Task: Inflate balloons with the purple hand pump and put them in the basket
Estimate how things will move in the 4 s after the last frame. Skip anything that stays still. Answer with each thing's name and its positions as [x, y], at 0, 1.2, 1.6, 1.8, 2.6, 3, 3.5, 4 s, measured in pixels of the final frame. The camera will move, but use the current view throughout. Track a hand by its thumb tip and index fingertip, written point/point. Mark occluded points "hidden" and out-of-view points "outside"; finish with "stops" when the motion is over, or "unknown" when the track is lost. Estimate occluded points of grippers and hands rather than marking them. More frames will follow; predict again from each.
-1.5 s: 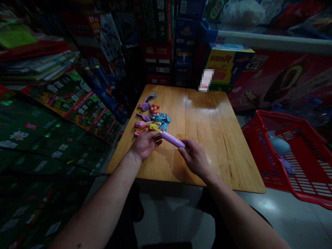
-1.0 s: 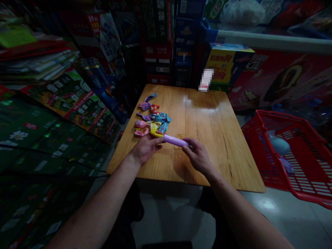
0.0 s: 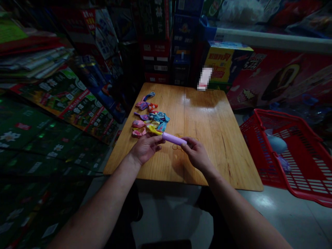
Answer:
purple hand pump: [174, 140] [164, 125] [172, 132] [162, 125] [160, 127] [169, 134] [171, 133] [162, 129]
yellow balloon: [153, 129] [143, 121] [146, 123] [138, 121] [134, 121] [143, 127] [141, 127] [133, 125]
left hand: [162, 136]/[161, 133] [153, 123]/[153, 118] [160, 129]/[160, 125] [153, 125]/[153, 122] [151, 125]/[151, 123] [158, 130]/[160, 126] [156, 128]/[159, 124] [152, 126]/[155, 123]
right hand: [182, 144]/[179, 141] [200, 130]/[201, 132] [191, 136]/[189, 135] [198, 132]/[197, 132] [197, 133]/[197, 132] [187, 137]/[186, 136] [192, 136]/[192, 135] [196, 134]/[196, 132]

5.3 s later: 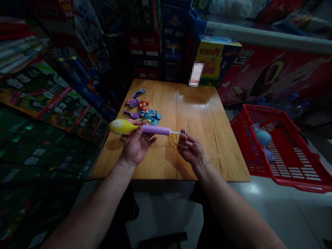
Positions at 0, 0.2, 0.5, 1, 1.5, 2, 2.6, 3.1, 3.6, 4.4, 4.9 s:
purple hand pump: [156, 130] [159, 134] [148, 129] [153, 131] [157, 132] [161, 133] [159, 133] stops
yellow balloon: [122, 127] [128, 129] [116, 126] [122, 128] [126, 127] stops
left hand: [141, 128]/[144, 125] [146, 131]/[150, 129] [138, 127]/[141, 124] [140, 127]/[142, 124] [142, 128]/[145, 125] [146, 130]/[150, 127] [146, 130]/[149, 127] [147, 131]/[151, 127] [142, 128]/[146, 125] [146, 129]/[149, 127] [145, 130]/[149, 127]
right hand: [183, 134]/[183, 132] [177, 137]/[176, 135] [183, 134]/[183, 132] [182, 134]/[182, 132] [180, 135]/[179, 133] [177, 137]/[177, 135] [177, 136]/[176, 135] [177, 137]/[176, 135] [179, 135]/[178, 134] [177, 135]/[177, 134] [175, 137]/[175, 135]

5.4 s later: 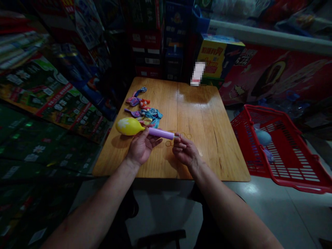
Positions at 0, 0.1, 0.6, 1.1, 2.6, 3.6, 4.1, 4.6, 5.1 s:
purple hand pump: [161, 133] [160, 132] [161, 133] [155, 129] [156, 130] [161, 131] [161, 132] [159, 133] [155, 128]
yellow balloon: [129, 126] [130, 125] [129, 126] [122, 124] [124, 122] [129, 123] [127, 124] [126, 125] [119, 122]
left hand: [147, 128]/[151, 125] [148, 129]/[152, 126] [146, 128]/[151, 125] [141, 126]/[145, 123] [141, 124]/[145, 122] [149, 128]/[153, 126] [148, 128]/[152, 124] [142, 126]/[147, 123] [140, 125]/[144, 122]

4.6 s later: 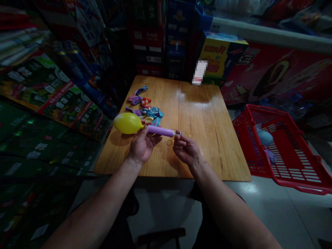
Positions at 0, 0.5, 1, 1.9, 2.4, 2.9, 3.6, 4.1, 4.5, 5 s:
purple hand pump: [161, 131] [156, 127] [156, 127] [161, 131] [163, 132] [160, 131] [162, 132] [162, 132] [152, 126] [157, 126]
yellow balloon: [128, 123] [121, 120] [121, 119] [127, 122] [128, 121] [126, 122] [127, 123] [127, 121] [116, 118] [120, 115]

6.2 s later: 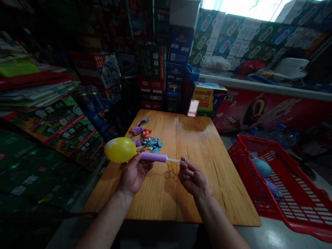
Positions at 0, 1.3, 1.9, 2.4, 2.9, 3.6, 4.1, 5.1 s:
purple hand pump: [154, 157] [155, 159] [152, 157] [154, 160] [158, 161] [154, 157] [160, 162] [161, 185]
yellow balloon: [120, 150] [121, 153] [118, 151] [123, 151] [128, 152] [120, 151] [122, 152] [116, 166]
left hand: [143, 155]/[144, 151] [143, 156]/[146, 152] [142, 156]/[145, 153] [143, 156]/[145, 153] [146, 157]/[149, 154] [144, 156]/[147, 153] [148, 159]/[150, 154] [144, 180]/[147, 170]
right hand: [184, 161]/[183, 160] [182, 164]/[182, 162] [183, 164]/[183, 163] [183, 163]/[182, 161] [182, 164]/[182, 162] [186, 163]/[186, 161] [193, 168]/[193, 166] [186, 190]/[184, 188]

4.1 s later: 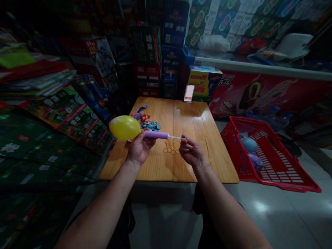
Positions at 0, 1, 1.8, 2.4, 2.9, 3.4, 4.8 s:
purple hand pump: [156, 135] [157, 148] [151, 133] [152, 133] [156, 135] [159, 138] [159, 138]
yellow balloon: [125, 127] [122, 135] [120, 127] [121, 126] [125, 128] [132, 129] [128, 130]
left hand: [146, 133]/[148, 130] [143, 144]/[146, 139] [143, 131]/[144, 128] [142, 131]/[144, 129] [144, 132]/[146, 130] [148, 134]/[149, 132] [145, 134]/[147, 131]
right hand: [183, 139]/[183, 137] [175, 151]/[175, 150] [179, 135]/[179, 135] [179, 136]/[179, 134] [180, 137]/[180, 136] [177, 139]/[176, 138] [177, 140]/[177, 138]

